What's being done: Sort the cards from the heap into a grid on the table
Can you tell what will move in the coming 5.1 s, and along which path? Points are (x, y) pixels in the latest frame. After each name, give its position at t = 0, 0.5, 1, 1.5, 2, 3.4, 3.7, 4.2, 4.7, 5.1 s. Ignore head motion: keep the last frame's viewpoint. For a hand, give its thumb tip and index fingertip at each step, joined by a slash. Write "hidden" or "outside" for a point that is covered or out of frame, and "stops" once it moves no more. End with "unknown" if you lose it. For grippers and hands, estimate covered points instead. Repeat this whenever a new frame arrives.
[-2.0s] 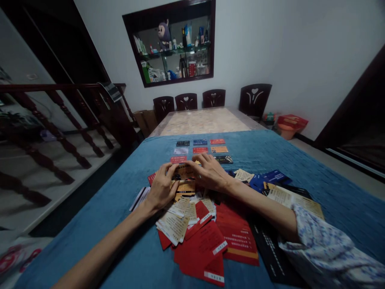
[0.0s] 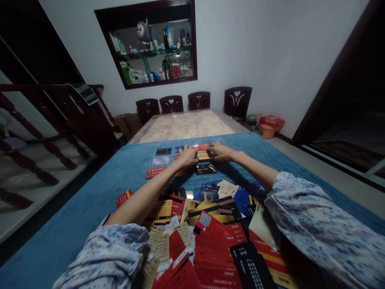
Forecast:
cream printed card: hidden hidden hidden hidden hidden (272, 229) (270, 228) (264, 217) stops
left hand: (196, 161)/(197, 158) (196, 162)/(197, 160) (195, 162)/(198, 159) (196, 161)/(198, 158) (198, 163)/(203, 160) (257, 229)/(261, 223) (254, 227)/(260, 228) (258, 225)/(251, 217) (261, 230)/(254, 217) (259, 228)/(250, 221)
right hand: (211, 159)/(208, 156) (210, 156)/(208, 157) (210, 159)/(209, 158) (210, 159)/(209, 158) (213, 159)/(208, 156) (270, 209)/(259, 210) (273, 218)/(254, 209) (272, 221)/(255, 203) (270, 228)/(253, 201) (268, 228)/(253, 203)

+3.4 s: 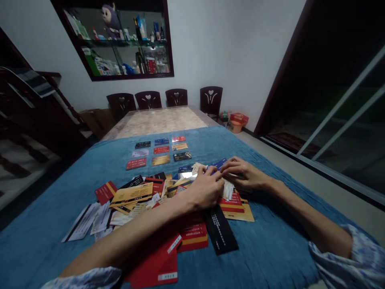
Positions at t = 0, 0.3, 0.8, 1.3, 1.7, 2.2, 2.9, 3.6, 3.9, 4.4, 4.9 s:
black card with gold lettering: hidden hidden hidden hidden hidden hidden (222, 179) (222, 177) (221, 176) (218, 176) (216, 171)
cream printed card: (227, 190) (226, 190) (223, 184) (223, 184) (222, 184) (223, 185) hidden hidden hidden (222, 182) (222, 182)
left hand: (218, 192)/(221, 189) (216, 192)/(220, 192) (219, 190)/(215, 187) (221, 193)/(217, 186) (219, 191)/(214, 189) (218, 190)/(215, 186) (215, 183)/(213, 184) (212, 184)/(213, 185) (208, 178)/(214, 175) (204, 180)/(215, 170) (202, 175)/(212, 167)
right hand: (225, 177)/(220, 180) (228, 182)/(216, 179) (227, 185)/(218, 176) (226, 190)/(216, 175) (225, 190)/(216, 176) (226, 189)/(218, 178) (228, 178)/(228, 183) (230, 178)/(225, 181) (232, 173)/(222, 170) (227, 173)/(219, 168) (221, 177)/(214, 164)

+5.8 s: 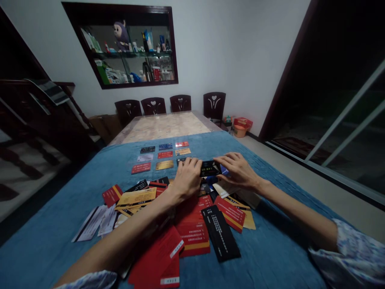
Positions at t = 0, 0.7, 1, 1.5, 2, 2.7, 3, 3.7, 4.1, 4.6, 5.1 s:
black card with gold lettering: (210, 169) (191, 159) (187, 158) stops
left hand: (200, 177)/(203, 166) (183, 166)/(186, 158) (180, 165)/(182, 159) (179, 167)/(181, 162) (178, 168)/(180, 163) (177, 168)/(181, 164) (179, 166)/(182, 163) (197, 168)/(201, 167) (214, 173)/(218, 176) (215, 174)/(218, 176) (216, 169)/(216, 175)
right hand: (218, 174)/(211, 160) (201, 164)/(195, 154) (196, 163)/(193, 156) (194, 164)/(191, 158) (194, 165)/(191, 159) (195, 164)/(191, 161) (198, 161)/(192, 158) (225, 162)/(220, 164) (235, 169)/(224, 167) (235, 173)/(223, 167) (230, 171)/(223, 167)

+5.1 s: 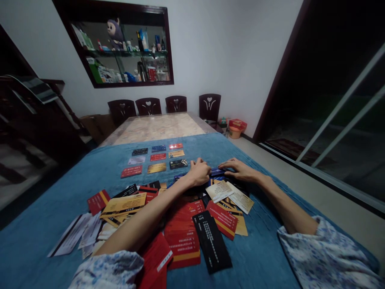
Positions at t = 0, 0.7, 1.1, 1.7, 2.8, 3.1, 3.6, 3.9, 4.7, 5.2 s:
blue card: (217, 172) (218, 166) (217, 164) (217, 164) (214, 164) (210, 164) (194, 160) (182, 156) (162, 148) (157, 146)
left hand: (210, 173)/(210, 178) (206, 166)/(209, 169) (205, 164)/(211, 158) (205, 167)/(210, 161) (206, 170)/(206, 162) (202, 169)/(203, 163) (187, 167)/(187, 161) (175, 164)/(178, 159) (159, 156)/(159, 153) (153, 155)/(157, 151)
right hand: (224, 174)/(217, 170) (224, 164)/(217, 162) (224, 165)/(218, 158) (224, 167)/(219, 158) (220, 169)/(217, 159) (218, 169)/(214, 160) (203, 165)/(201, 160) (192, 162)/(191, 158) (172, 153)/(172, 151) (168, 152)/(167, 149)

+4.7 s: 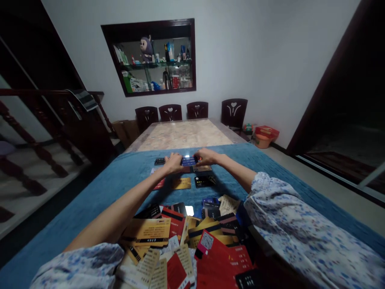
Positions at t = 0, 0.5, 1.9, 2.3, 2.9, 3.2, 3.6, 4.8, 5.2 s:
right hand: (197, 165)/(196, 162) (191, 162)/(191, 158) (191, 162)/(189, 160) (191, 162)/(189, 157) (197, 159)/(195, 158) (201, 163)/(199, 162) (217, 172)/(213, 171) (283, 200)/(275, 201) (287, 205)/(282, 207)

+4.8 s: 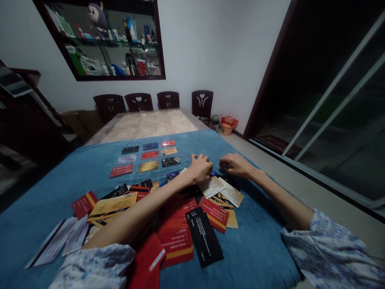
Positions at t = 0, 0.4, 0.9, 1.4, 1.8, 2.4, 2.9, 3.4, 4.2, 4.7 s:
cream printed card: (212, 187) (212, 187) (224, 184) (221, 175) stops
dark card with cream back: (232, 193) (232, 193) (234, 192) (229, 185) (225, 180) (220, 173) (220, 172) (220, 171) (218, 163) (218, 161)
left hand: (208, 174)/(209, 174) (217, 175)/(217, 175) (227, 196)/(228, 189) (222, 179)/(219, 173) (218, 177)/(213, 171) (213, 176)/(210, 178) (212, 175)/(209, 178) (214, 172)/(213, 174) (208, 163)/(214, 163) (207, 164)/(214, 156)
right hand: (224, 167)/(220, 169) (226, 170)/(224, 172) (227, 172)/(224, 173) (223, 175)/(219, 172) (223, 175)/(218, 172) (223, 174)/(219, 172) (225, 177)/(221, 174) (226, 173)/(221, 174) (226, 163)/(221, 160) (226, 166)/(220, 157)

